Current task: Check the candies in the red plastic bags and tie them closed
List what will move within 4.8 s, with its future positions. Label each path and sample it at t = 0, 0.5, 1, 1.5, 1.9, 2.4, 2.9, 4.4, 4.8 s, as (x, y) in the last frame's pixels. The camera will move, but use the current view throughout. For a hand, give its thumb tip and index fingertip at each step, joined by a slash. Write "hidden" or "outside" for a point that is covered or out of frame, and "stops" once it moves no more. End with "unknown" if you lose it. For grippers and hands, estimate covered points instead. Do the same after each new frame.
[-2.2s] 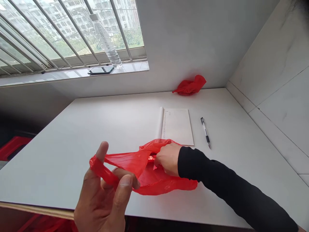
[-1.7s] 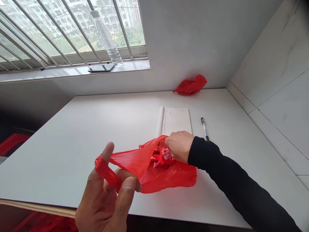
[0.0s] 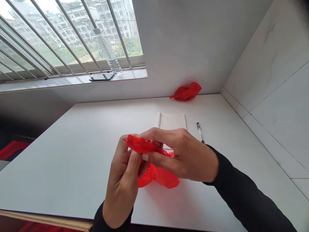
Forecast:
red plastic bag of candies: (158, 173) (163, 164) (152, 176) (161, 176) (152, 177) (154, 170) (151, 170) (149, 167) (149, 168)
left hand: (141, 146)/(146, 145) (148, 153)/(152, 151) (168, 168)/(164, 181) (154, 157)/(148, 180) (145, 154)/(149, 155) (136, 156)/(140, 143) (128, 162)/(130, 144) (118, 183)/(126, 178) (118, 185)/(123, 196)
right hand: (149, 156)/(135, 147) (155, 141)/(153, 144) (148, 162)/(135, 154) (146, 152)/(144, 146) (144, 160)/(150, 160) (148, 146)/(137, 145) (146, 146)/(146, 150) (162, 127)/(163, 128) (154, 123)/(158, 126)

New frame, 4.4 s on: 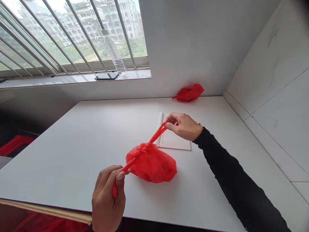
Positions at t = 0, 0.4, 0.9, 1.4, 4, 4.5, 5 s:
red plastic bag of candies: (152, 163) (152, 163) (161, 159) (160, 166) hidden hidden hidden
red plastic bag of candies: (189, 93) (189, 93) (189, 93) (189, 93) (189, 93) (186, 92) (179, 97)
left hand: (122, 176)/(130, 172) (122, 178)/(127, 189) (138, 182)/(141, 195) (145, 180)/(138, 156) unknown
right hand: (165, 125)/(166, 126) (158, 120)/(161, 123) (165, 113)/(173, 117) (144, 128)/(146, 132) (191, 101)/(192, 98) (191, 94)/(191, 91) (188, 87)/(185, 85)

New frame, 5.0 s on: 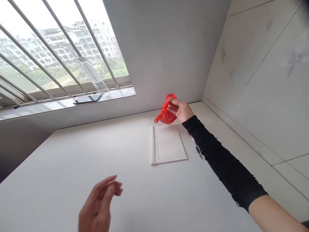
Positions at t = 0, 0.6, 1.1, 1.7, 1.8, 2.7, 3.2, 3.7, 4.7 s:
red plastic bag of candies: (168, 111) (148, 146) (150, 152) (153, 151) (152, 149) (154, 151) (155, 156) (155, 156) (143, 153)
left hand: (116, 182)/(114, 177) (138, 149)/(139, 140) (136, 147)/(141, 141) (156, 154)/(152, 145) (156, 153)/(155, 149) (142, 152)/(143, 151) (141, 151)/(141, 151) (145, 151)/(142, 149) (114, 160)/(117, 163)
right hand: (173, 101)/(171, 100) (160, 126)/(158, 123) (158, 142)/(155, 143) (159, 145)/(159, 146) (159, 146)/(159, 147) (164, 138)/(162, 141) (163, 149)/(163, 152) (155, 144)/(162, 153) (158, 134)/(158, 134)

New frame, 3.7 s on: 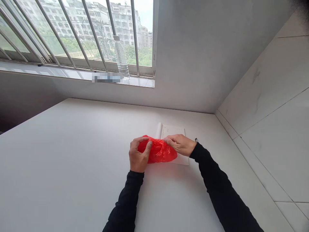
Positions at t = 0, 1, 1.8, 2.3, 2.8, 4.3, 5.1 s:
red plastic bag of candies: (159, 151) (148, 144) (147, 152) (149, 152) (149, 149) (141, 151) (138, 152)
left hand: (152, 143)/(149, 140) (119, 142)/(121, 145) (128, 141)/(130, 143) (137, 146)/(130, 147) (135, 144)/(131, 142) unknown
right hand: (164, 139)/(168, 150) (171, 130)/(170, 130) (158, 150)/(158, 152) (160, 148)/(156, 143) (162, 137)/(160, 137) (157, 153)/(152, 147) (154, 159)/(148, 156)

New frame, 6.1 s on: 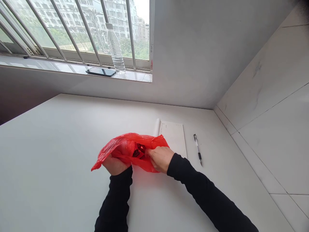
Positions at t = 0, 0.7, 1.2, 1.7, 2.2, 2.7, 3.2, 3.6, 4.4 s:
red plastic bag of candies: (134, 150) (135, 151) (134, 150) (138, 145) (143, 144) (142, 161) (141, 170) (130, 207) (165, 202)
right hand: (152, 159)/(148, 157) (153, 158)/(145, 153) (153, 158)/(145, 149) (160, 137)/(156, 122) (165, 129)/(162, 130) (166, 130)/(173, 111) (158, 131)/(162, 114) (149, 174)/(135, 176) (169, 161)/(162, 165)

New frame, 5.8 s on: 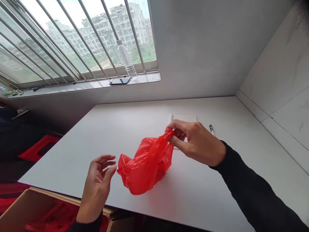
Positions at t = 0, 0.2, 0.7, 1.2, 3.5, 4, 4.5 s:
red plastic bag of candies: (146, 164) (147, 169) (143, 168) (154, 169) (147, 174) (145, 181) (150, 176)
left hand: (116, 164)/(112, 158) (139, 172)/(134, 153) (123, 153)/(125, 151) (149, 150)/(154, 145) (140, 160)/(131, 156) (140, 164)/(137, 159) (136, 160)/(141, 151)
right hand: (169, 137)/(168, 138) (165, 144)/(162, 145) (166, 147)/(160, 144) (163, 151)/(155, 147) unknown

